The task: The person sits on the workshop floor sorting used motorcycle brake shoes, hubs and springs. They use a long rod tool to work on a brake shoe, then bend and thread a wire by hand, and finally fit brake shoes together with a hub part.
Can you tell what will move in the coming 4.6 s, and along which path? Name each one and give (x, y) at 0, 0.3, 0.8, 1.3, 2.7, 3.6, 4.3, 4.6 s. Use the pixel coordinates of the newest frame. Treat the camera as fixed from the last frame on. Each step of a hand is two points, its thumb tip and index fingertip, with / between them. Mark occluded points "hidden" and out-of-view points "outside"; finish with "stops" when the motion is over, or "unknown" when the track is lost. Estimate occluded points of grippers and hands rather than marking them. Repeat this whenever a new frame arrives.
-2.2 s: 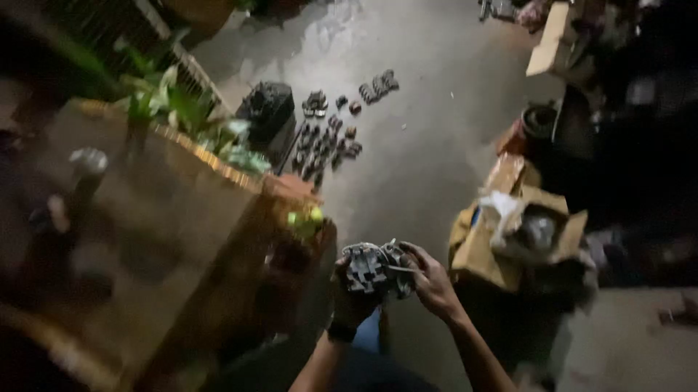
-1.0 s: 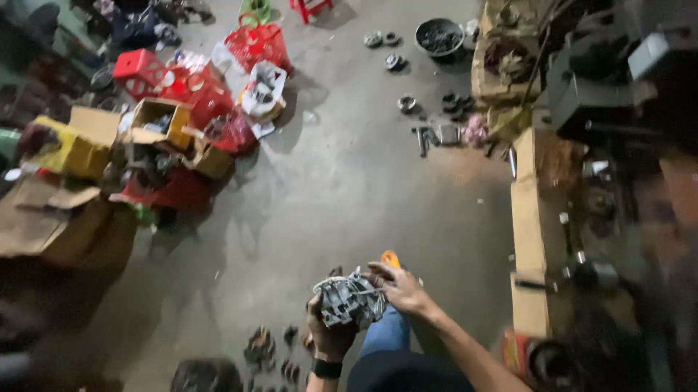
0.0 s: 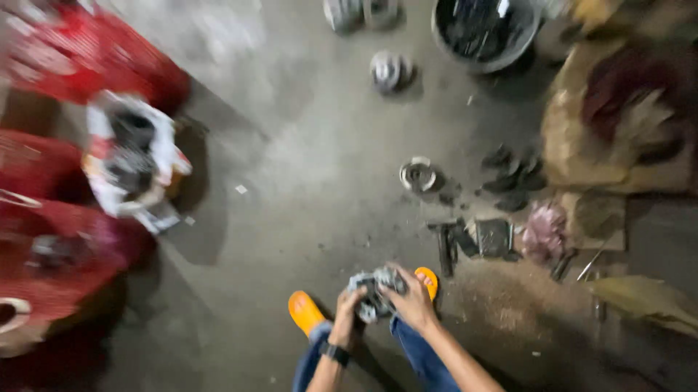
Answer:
zip-tied bundle of grey brake shoes with long tie tail: (366, 296) (358, 228) (355, 179) (368, 157) stops
zip-tied bundle of grey brake shoes: (388, 285) (368, 198) (370, 152) (386, 120) stops
round metal clutch bell with holes: (386, 70) (386, 70) (386, 70) (386, 70) (400, 78) (393, 86) stops
grey ring-shaped metal hub: (405, 72) (405, 72) (405, 72) (405, 72) (405, 72) (415, 92) (389, 175) (374, 191)
left hand: (365, 294)/(371, 288) (355, 216)/(357, 217) (356, 177)/(345, 167) (344, 187)/(338, 180) (360, 199)/(345, 169) (362, 190)/(346, 160) (379, 178)/(390, 177) (377, 197)/(374, 197)
right hand: (382, 289)/(388, 265) (368, 226)/(373, 206) (376, 177)/(382, 158) (404, 146)/(404, 135) (397, 104)/(405, 68) (417, 113)/(425, 79) (396, 190)/(394, 170) (389, 171)/(394, 166)

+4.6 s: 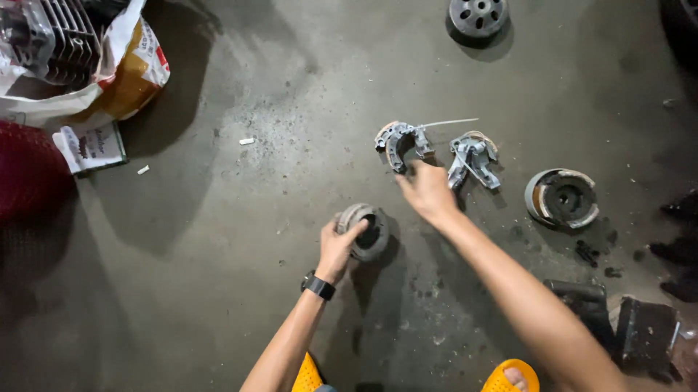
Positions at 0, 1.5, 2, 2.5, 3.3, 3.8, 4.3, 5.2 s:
zip-tied bundle of grey brake shoes with long tie tail: (402, 143) (402, 143) (384, 173) (399, 222) (393, 227) (406, 227) (413, 233) (400, 224)
grey ring-shaped metal hub: (363, 231) (331, 192) (320, 174) stops
left hand: (364, 224)/(360, 215) (320, 182)/(314, 166) (356, 186)/(360, 163) (378, 220)/(379, 208) (375, 234)/(377, 225) (385, 224)/(385, 215) (380, 219)/(382, 210) (369, 213)/(374, 217)
right hand: (397, 178)/(408, 168) (428, 161)/(432, 160) (397, 166)/(397, 154) (395, 225)/(391, 219) (395, 245)/(390, 227) (399, 233)/(396, 225) (390, 220)/(389, 217) (391, 230)/(391, 220)

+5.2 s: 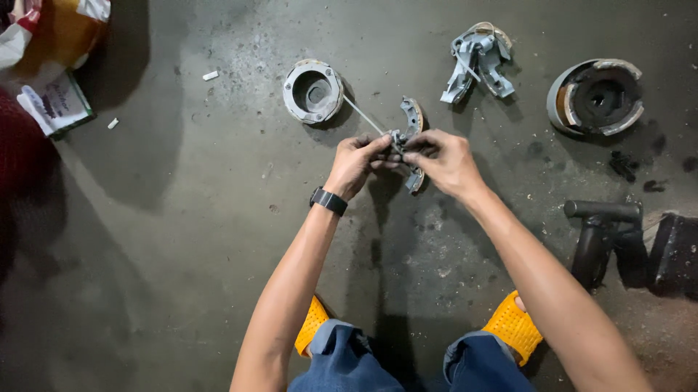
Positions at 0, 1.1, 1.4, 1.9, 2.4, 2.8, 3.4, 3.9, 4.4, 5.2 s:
zip-tied bundle of grey brake shoes with long tie tail: (407, 145) (410, 130) (419, 130) (415, 137) (418, 134) (416, 129) (418, 145) (420, 148) (417, 146) (409, 151)
long thin metal rod tool: hidden hidden hidden hidden hidden (484, 162) (480, 137) (474, 133) (450, 138) (393, 120)
left hand: (384, 137)/(391, 143) (374, 124)/(378, 128) (388, 118)/(390, 122) (390, 129)/(395, 130) (394, 129)/(403, 131) (399, 136)/(409, 135) (408, 143)/(415, 146) (412, 144)/(418, 151) (415, 148)/(419, 153) (391, 156)/(393, 147)
right hand: (410, 156)/(410, 144) (659, 192)/(663, 184) (623, 224)/(633, 224) (613, 216)/(643, 225) (675, 218)/(683, 210) (490, 183)/(480, 173) (441, 150)/(437, 146) (435, 145)/(433, 143) (425, 147)/(426, 142) (415, 158)/(416, 147)

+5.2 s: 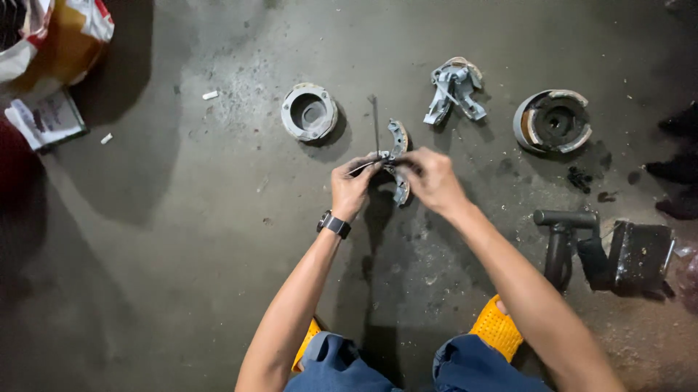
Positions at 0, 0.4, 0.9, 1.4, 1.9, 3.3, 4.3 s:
long thin metal rod tool: (376, 131) (370, 137) (372, 157) (347, 135) (355, 147) (464, 135) (445, 151)
left hand: (376, 165)/(378, 157) (380, 167)/(383, 160) (383, 171)/(384, 166) (381, 167)/(382, 159) (392, 162)/(393, 158) (394, 163)/(397, 153) (389, 144)/(397, 154)
right hand: (401, 168)/(401, 157) (393, 175)/(393, 165) (394, 161)/(395, 157) (402, 159)/(392, 137) (402, 140)/(392, 129) (430, 149)/(432, 144) (405, 159)/(408, 155)

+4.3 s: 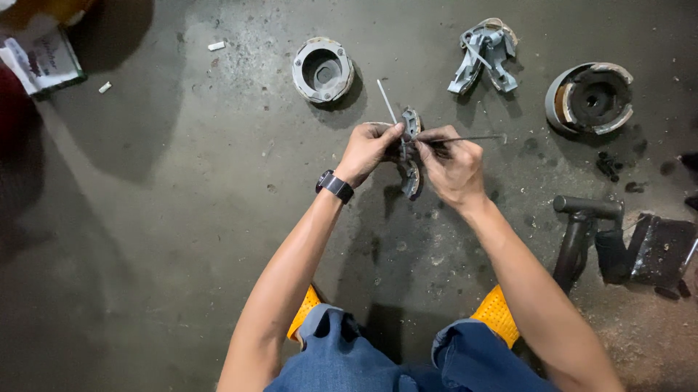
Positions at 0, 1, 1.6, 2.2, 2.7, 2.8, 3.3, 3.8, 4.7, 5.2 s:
zip-tied bundle of grey brake shoes with long tie tail: (407, 152) (405, 144) (401, 150) (398, 148) (410, 157) (413, 158) (416, 157) (417, 117) (442, 112) (417, 96)
long thin metal rod tool: (460, 138) (451, 148) (409, 121) (372, 134) (441, 114) (477, 118) (476, 119) (475, 120) (533, 98) (507, 77)
left hand: (400, 126)/(406, 139) (401, 146)/(407, 137) (396, 147)/(395, 142) (388, 150)/(391, 144) (421, 138)/(420, 138) (423, 147)/(421, 147) (431, 148)/(435, 141) (427, 130)/(430, 126) (447, 132)/(452, 123) (440, 128)/(441, 120)
right hand: (418, 142)/(422, 138) (418, 145)/(418, 138) (411, 143)/(411, 131) (408, 148)/(404, 136) (421, 171)/(418, 155) (430, 179)/(433, 158) (527, 158)/(517, 137) (457, 136)/(454, 145) (508, 119)/(522, 104) (441, 107)/(439, 86)

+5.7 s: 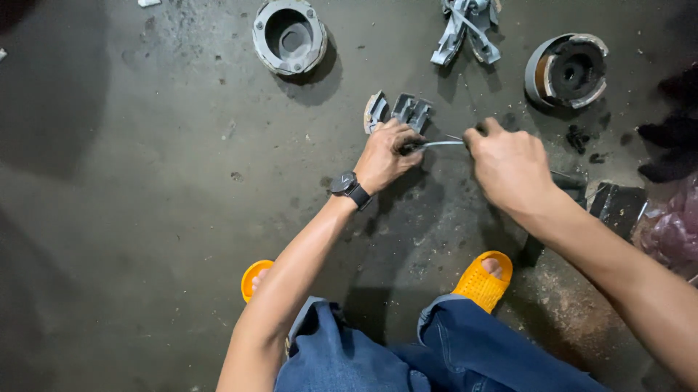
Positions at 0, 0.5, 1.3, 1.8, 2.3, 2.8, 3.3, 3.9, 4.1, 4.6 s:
zip-tied bundle of grey brake shoes with long tie tail: (397, 120) (403, 119) (403, 120) (404, 118) (405, 125) (408, 124) (402, 121) (394, 134) stops
long thin metal rod tool: (511, 126) (528, 134) (517, 142) (527, 158) (521, 178) (513, 168) (454, 144) (394, 120) (374, 115) (358, 107)
left hand: (419, 156)/(421, 139) (422, 161)/(425, 144) (421, 165)/(429, 146) (420, 159)/(428, 143) (419, 161)/(424, 149) (419, 160)/(426, 144) (409, 154)/(415, 141) (397, 157)/(398, 153) (392, 151)/(392, 150) (388, 140)/(387, 140)
right hand: (479, 154)/(473, 145) (468, 152)/(461, 143) (451, 162)/(456, 162) (459, 162)/(461, 162) (456, 168)/(450, 161) (447, 168)/(448, 161) (440, 183)/(437, 162) (415, 166)/(417, 157) (416, 167)/(417, 159) (424, 171)/(425, 168)

